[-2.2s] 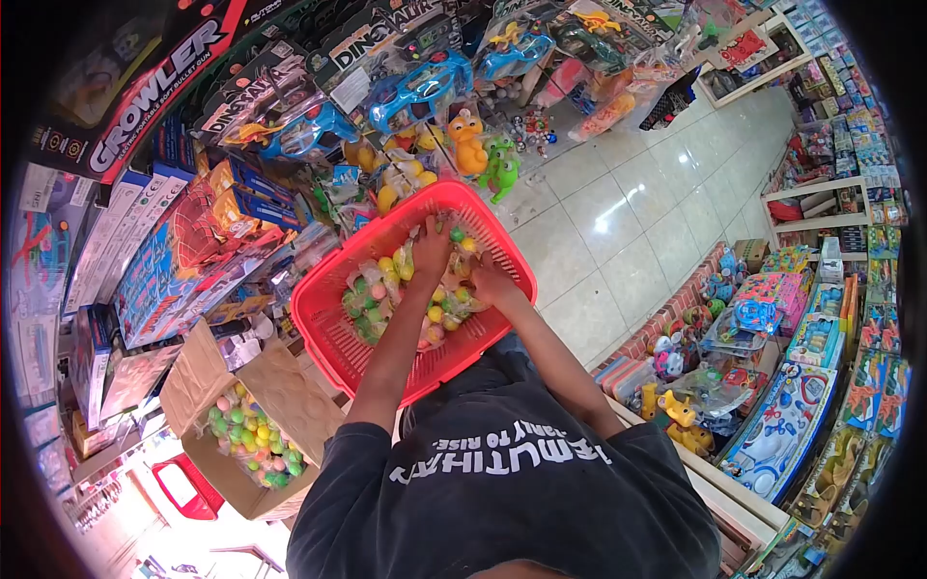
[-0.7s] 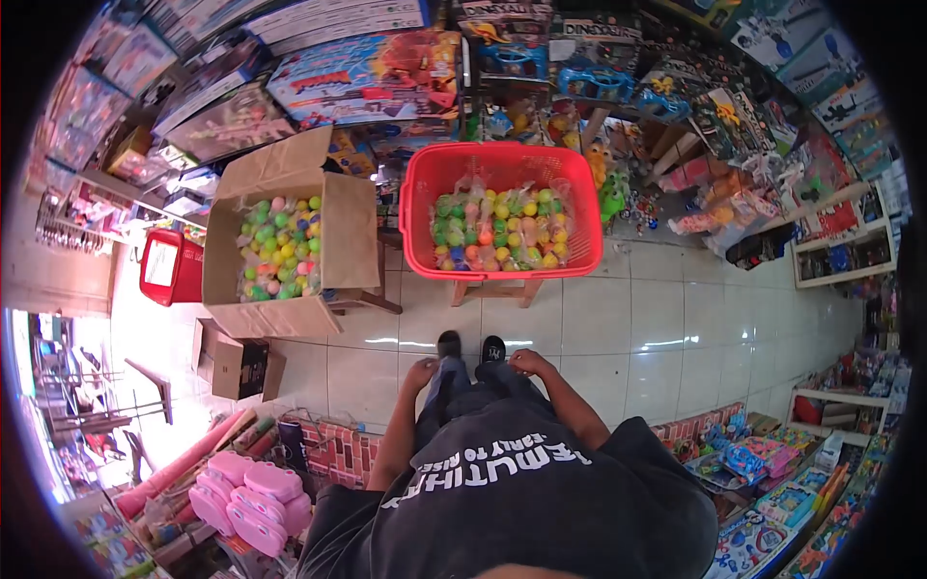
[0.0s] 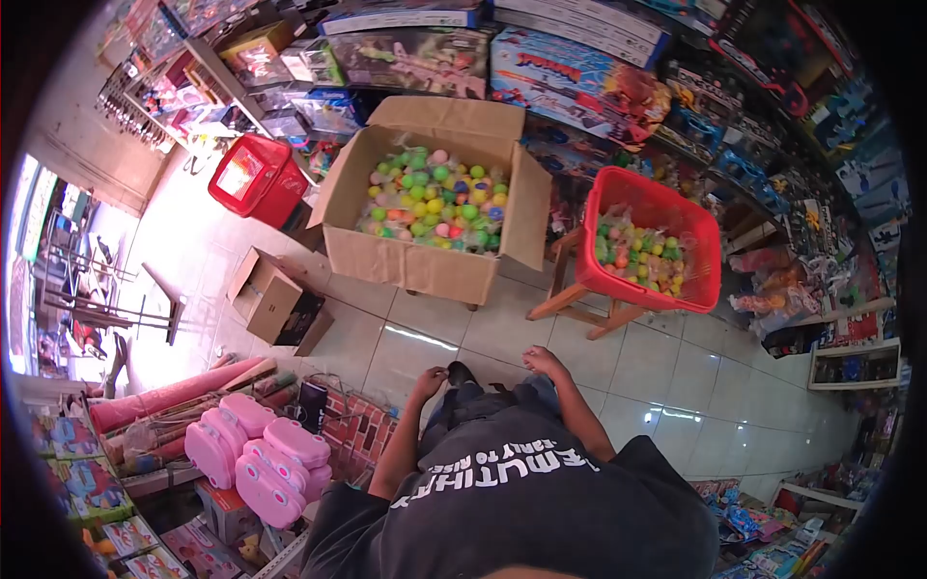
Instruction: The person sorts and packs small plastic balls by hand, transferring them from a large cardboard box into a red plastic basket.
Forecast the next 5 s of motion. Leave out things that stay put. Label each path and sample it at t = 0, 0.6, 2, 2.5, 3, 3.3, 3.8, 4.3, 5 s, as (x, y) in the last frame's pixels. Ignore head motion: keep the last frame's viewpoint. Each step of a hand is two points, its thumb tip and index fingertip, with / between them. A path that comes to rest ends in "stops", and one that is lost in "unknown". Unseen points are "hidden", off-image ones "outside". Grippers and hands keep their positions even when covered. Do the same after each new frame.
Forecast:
bunch of bagged yellow and green balls: hidden hidden hidden hidden hidden hidden (395, 193) (472, 217) (624, 301)
left hand: (446, 373)/(447, 369) (396, 248)/(399, 238) (446, 212)/(441, 190) (385, 186)/(381, 187) (381, 178)/(377, 179) (381, 174)/(378, 179) (377, 176)/(381, 180) (470, 208)/(476, 208) (619, 301)/(618, 300)
right hand: (523, 354)/(524, 357) (451, 236)/(451, 233) (446, 205)/(449, 196) (423, 206)/(422, 197) (412, 217)/(407, 200) (406, 213)/(411, 199) (418, 201)/(423, 197) (497, 211)/(503, 210) (634, 307)/(643, 307)

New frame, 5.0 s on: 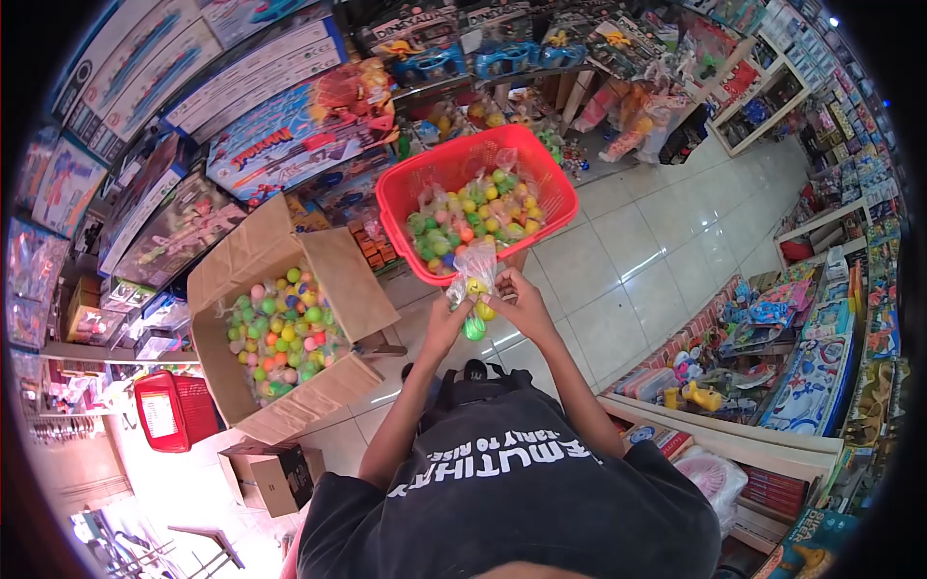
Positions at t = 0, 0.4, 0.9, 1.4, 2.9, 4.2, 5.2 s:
bunch of bagged yellow and green balls: (477, 297) (513, 270) (515, 196) (518, 195) (508, 198) (514, 210) (517, 213)
left hand: (472, 301)/(474, 295) (509, 264)/(509, 260) (486, 197)/(489, 201) (505, 204)/(499, 204) (505, 203)/(502, 193) (516, 206)/(503, 198) (512, 215)/(498, 195)
right hand: (487, 298)/(497, 287) (525, 269)/(532, 266) (543, 185)/(551, 173) (537, 174)/(545, 158) (517, 193)/(520, 180) (528, 226)/(529, 202) (534, 223)/(530, 216)

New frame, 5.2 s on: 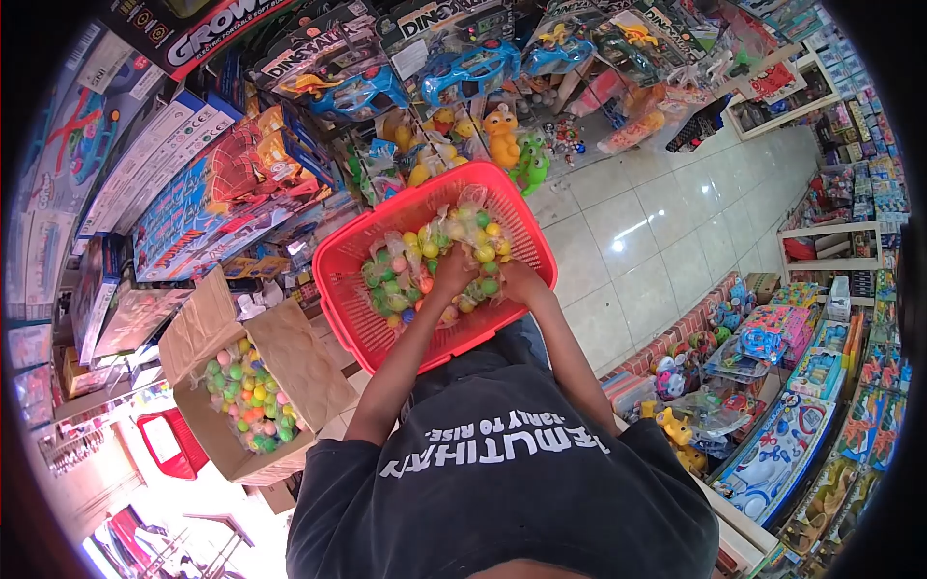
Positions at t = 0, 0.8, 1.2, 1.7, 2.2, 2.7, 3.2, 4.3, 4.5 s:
left hand: (479, 269)/(463, 243) (466, 380)/(474, 374) (465, 401)/(458, 396) (418, 446)/(417, 443) (350, 487)/(351, 480) (228, 482)/(223, 474) (240, 432)/(234, 423) (231, 441)/(224, 423) (222, 435)/(222, 421)
right hand: (503, 287)/(500, 274) (523, 351)/(527, 352) (505, 369)/(509, 367) (481, 381)/(485, 379) (363, 471)/(369, 464) (238, 450)/(241, 447) (256, 426)/(243, 413) (223, 424)/(227, 420) (225, 424)/(226, 421)

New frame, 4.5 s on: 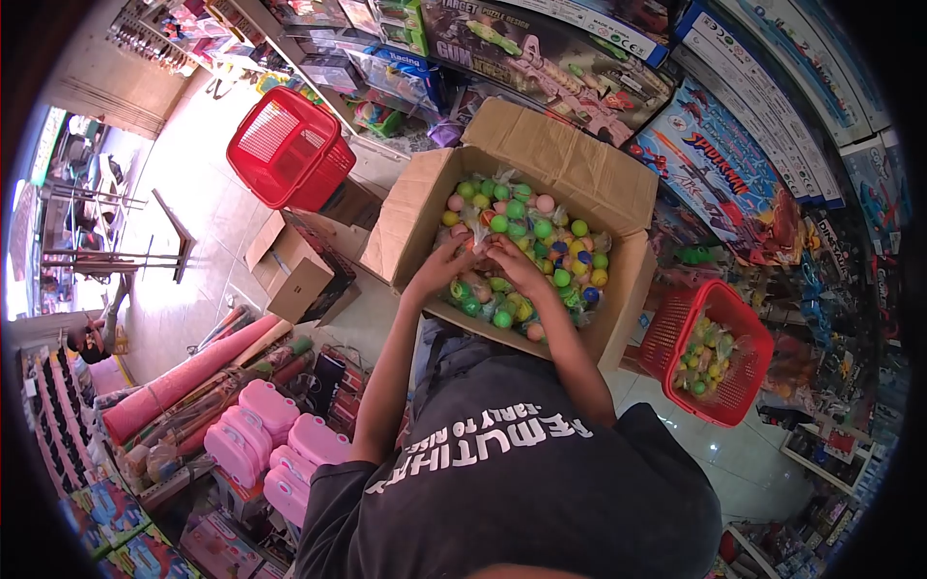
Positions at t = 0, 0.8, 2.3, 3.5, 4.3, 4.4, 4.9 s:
bunch of bagged green and orange balls: (477, 246) (458, 263) (661, 418) (737, 377) (726, 344) stops
left hand: (475, 253)/(474, 237) (460, 244)/(445, 236) (662, 416)/(667, 399) (735, 361)/(727, 358) (724, 338)/(721, 335) stops
right hand: (487, 249)/(482, 244) (468, 308)/(465, 284) (650, 442)/(676, 422) (748, 393)/(752, 391) (731, 353)/(738, 347) stops

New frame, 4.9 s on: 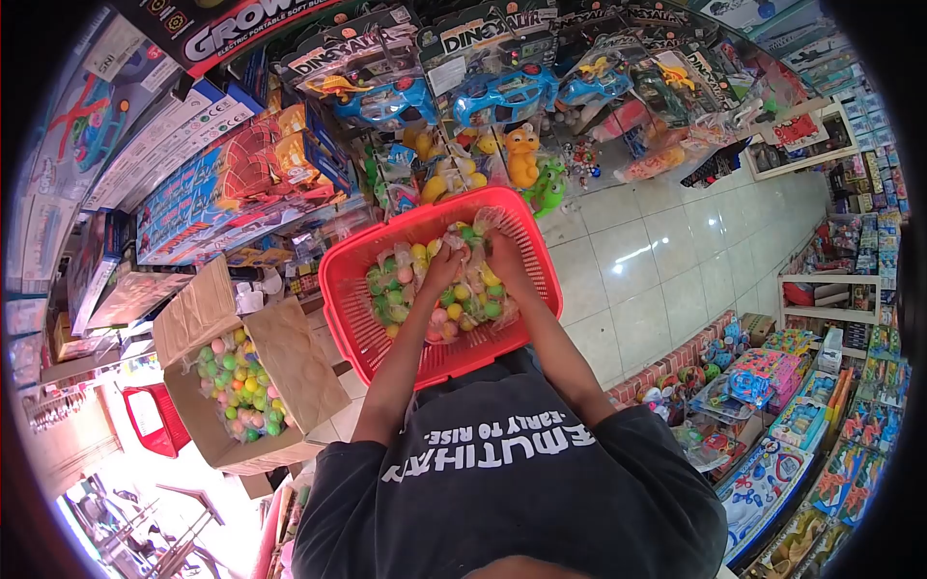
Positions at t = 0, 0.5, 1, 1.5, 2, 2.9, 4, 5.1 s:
bunch of bagged green and orange balls: (472, 243) (476, 258) (475, 276) (479, 293) (480, 295) (480, 300) hidden hidden
left hand: (462, 250)/(460, 239) (471, 261)/(465, 264) (475, 286)/(466, 273) (480, 313)/(474, 288) (482, 309)/(474, 291) (474, 316)/(473, 310) (460, 402)/(457, 398) (358, 479)/(361, 473)
right hand: (487, 249)/(487, 237) (491, 282)/(492, 264) (498, 287)/(499, 268) (502, 317)/(494, 304) (505, 317)/(498, 304) (502, 321)/(497, 308) (510, 385)/(512, 383) (373, 456)/(378, 450)

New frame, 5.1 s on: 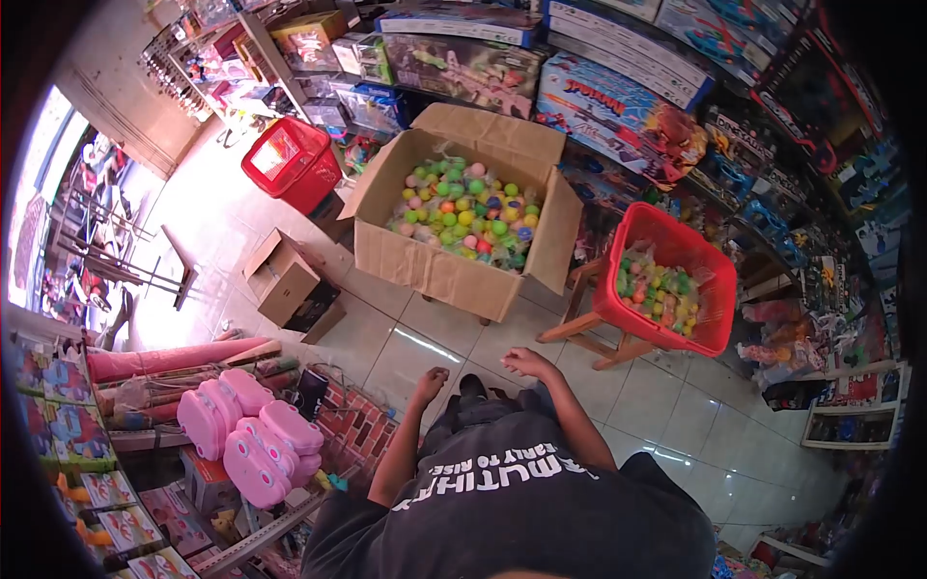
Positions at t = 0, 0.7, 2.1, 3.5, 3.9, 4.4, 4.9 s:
bunch of bagged green and blue balls: hidden hidden (453, 188) (445, 199) (460, 207) (530, 242) (633, 329)
left hand: (446, 373)/(447, 372) (409, 215)/(412, 208) (446, 181)/(446, 173) (427, 187)/(438, 191) (445, 197)/(457, 206) (531, 235)/(537, 244) (632, 322)/(628, 327)
right hand: (503, 360)/(505, 361) (457, 219)/(457, 223) (469, 184)/(474, 179) (465, 190)/(475, 189) (470, 207)/(480, 198) (547, 238)/(548, 234) (642, 329)/(653, 323)

